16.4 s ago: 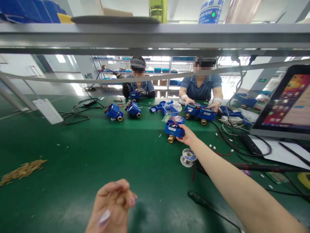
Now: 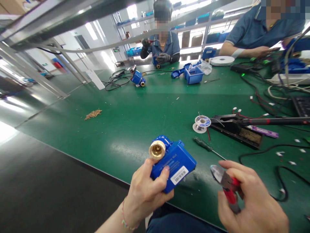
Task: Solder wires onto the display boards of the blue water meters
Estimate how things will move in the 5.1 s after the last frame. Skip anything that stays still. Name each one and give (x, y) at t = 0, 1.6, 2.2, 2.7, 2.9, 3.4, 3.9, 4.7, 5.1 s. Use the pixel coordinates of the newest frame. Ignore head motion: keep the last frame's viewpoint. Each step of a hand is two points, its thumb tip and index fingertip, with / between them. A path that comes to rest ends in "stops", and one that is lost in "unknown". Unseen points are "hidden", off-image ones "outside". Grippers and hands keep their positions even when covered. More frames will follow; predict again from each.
red-handled cutting pliers: (228, 185) (202, 175) (199, 179) (203, 174) (201, 176) (202, 173) (200, 177) (204, 172) (202, 174)
left hand: (164, 180)/(170, 169) (177, 175)/(164, 160) (178, 173)/(166, 159) stops
right hand: (226, 184)/(223, 179) (207, 197)/(207, 179) (204, 192)/(208, 179) (205, 189)/(208, 176) (204, 190)/(208, 177) (205, 187)/(209, 176) (205, 187)/(207, 176) stops

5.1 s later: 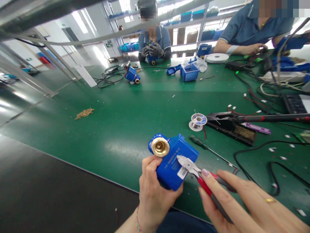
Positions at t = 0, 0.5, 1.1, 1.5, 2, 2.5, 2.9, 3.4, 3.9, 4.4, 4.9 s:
blue water meter with brass fittings: (173, 161) (173, 161) (173, 161) (173, 160) (173, 161) (172, 162) (170, 165) (172, 162) (170, 163) (166, 165) (165, 165)
red-handled cutting pliers: (200, 175) (199, 177) (195, 183) (195, 184) (194, 184) (202, 179) (213, 161) (225, 164) (222, 166) (220, 167) (220, 167)
left hand: (175, 174)/(162, 160) (174, 175)/(162, 159) (174, 174)/(162, 159) (174, 175)/(162, 160) (175, 175)/(162, 160) (175, 177)/(163, 164) (167, 180)/(174, 164) (176, 182)/(155, 177) (173, 184)/(151, 175) (171, 187)/(145, 178) (171, 190)/(145, 179)

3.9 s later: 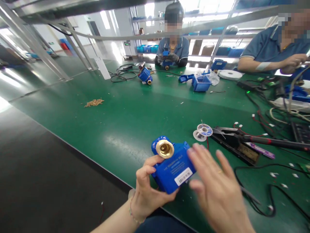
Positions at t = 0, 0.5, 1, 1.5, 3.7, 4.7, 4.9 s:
blue water meter with brass fittings: (173, 165) (169, 167) (168, 166) (169, 165) (152, 138) (181, 166) (188, 168)
green LCD display board: hidden hidden hidden hidden (158, 120) (163, 135) (186, 136)
left hand: (173, 186)/(155, 172) (169, 189)/(149, 174) (170, 191)/(149, 175) (170, 190)/(150, 176) (120, 161)/(117, 160) (164, 179)/(155, 158) (175, 184)/(171, 159)
right hand: (192, 188)/(191, 158) (192, 182)/(187, 158) (169, 188)/(165, 173) (172, 184)/(169, 171) (138, 168)/(127, 159) (168, 138)/(165, 131) (194, 141)/(186, 132)

